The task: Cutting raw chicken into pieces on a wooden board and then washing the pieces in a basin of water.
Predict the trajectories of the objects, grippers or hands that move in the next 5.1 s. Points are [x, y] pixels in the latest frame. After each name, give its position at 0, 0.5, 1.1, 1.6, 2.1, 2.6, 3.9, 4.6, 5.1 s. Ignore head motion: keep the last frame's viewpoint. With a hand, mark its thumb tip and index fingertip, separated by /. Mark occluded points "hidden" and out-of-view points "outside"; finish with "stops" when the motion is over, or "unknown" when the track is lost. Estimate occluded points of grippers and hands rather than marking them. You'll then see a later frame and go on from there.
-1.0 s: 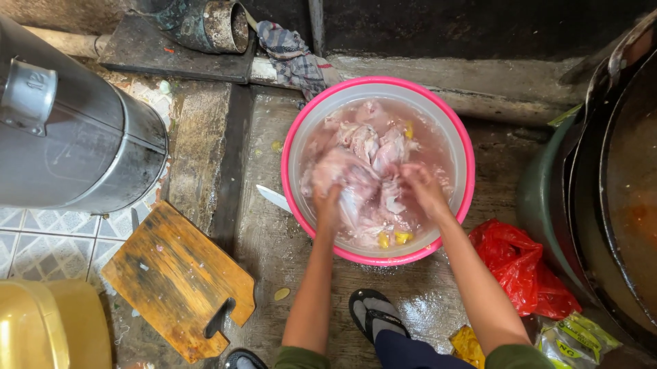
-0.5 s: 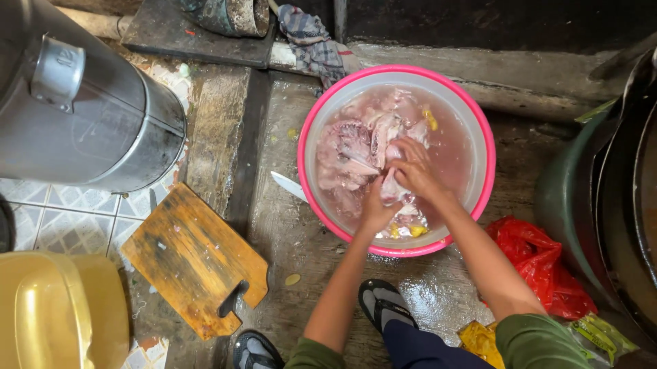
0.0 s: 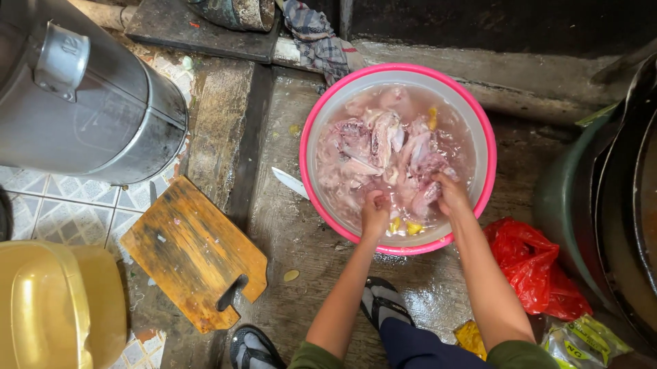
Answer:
raw chicken pieces: [390, 164] [402, 157] [381, 169] [381, 170] [379, 170] [380, 168] [382, 164] [378, 152] [389, 160]
left hand: [390, 201]/[382, 190] [401, 175]/[397, 184] [371, 185]/[362, 165] [371, 191]/[364, 171] [372, 193]/[371, 171] [378, 187]/[376, 167] [357, 162]/[359, 156] [328, 134]/[351, 132] [368, 185]/[368, 180]
right hand: [432, 176]/[435, 172] [430, 176]/[430, 167] [406, 190]/[410, 179] [383, 188]/[387, 188] [382, 186]/[386, 180] [380, 170]/[378, 165] [405, 155]/[389, 176] [446, 114]/[407, 118] [370, 224]/[364, 204]

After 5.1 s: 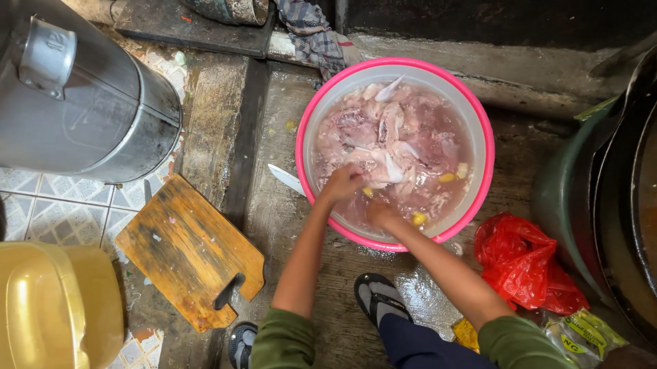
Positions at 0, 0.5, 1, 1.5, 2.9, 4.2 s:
raw chicken pieces: [385, 154] [384, 175] [400, 169] [393, 166] [375, 148] [389, 138]
yellow plastic basin: [47, 309] [47, 309] [47, 309] [47, 309] [47, 309] outside
left hand: [364, 180]/[364, 175] [358, 176]/[359, 171] [401, 192]/[398, 174] [376, 170]/[372, 164] [368, 193]/[364, 184] [77, 360]/[63, 356]
right hand: [367, 219]/[360, 199] [391, 166]/[378, 172] [447, 132]/[420, 126] [429, 142]/[426, 142] [315, 153]/[312, 124] [418, 164]/[417, 141]

